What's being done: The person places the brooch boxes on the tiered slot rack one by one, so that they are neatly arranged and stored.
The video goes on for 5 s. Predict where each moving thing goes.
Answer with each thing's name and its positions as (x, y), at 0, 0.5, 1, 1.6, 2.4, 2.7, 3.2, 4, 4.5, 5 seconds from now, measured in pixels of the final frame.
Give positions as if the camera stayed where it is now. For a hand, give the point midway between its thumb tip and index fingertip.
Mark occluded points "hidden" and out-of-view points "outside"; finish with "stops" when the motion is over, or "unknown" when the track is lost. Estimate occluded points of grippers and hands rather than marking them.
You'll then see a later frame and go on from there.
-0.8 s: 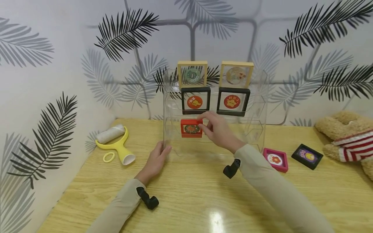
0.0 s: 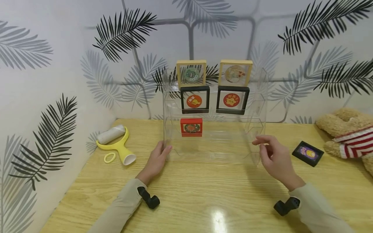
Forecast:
black box with purple and yellow brooch: (308, 153) (308, 153) (308, 153) (310, 153) (309, 141) (296, 129) (254, 118) (226, 123) (227, 129) (227, 128)
right hand: (254, 141) (287, 141) (305, 146) (306, 150) (309, 138) (304, 125) (259, 115) (231, 118) (232, 122) (247, 124)

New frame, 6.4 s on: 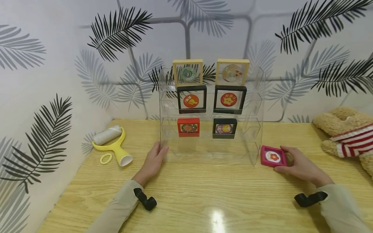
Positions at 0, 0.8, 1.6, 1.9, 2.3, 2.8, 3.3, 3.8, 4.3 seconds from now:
pink box with flower brooch: (273, 157) (282, 152) (281, 139) (267, 136) (238, 139) (200, 141) (189, 143) (187, 152) (187, 151)
right hand: (271, 155) (282, 144) (285, 134) (274, 132) (245, 132) (207, 136) (194, 139) (191, 146) (205, 146)

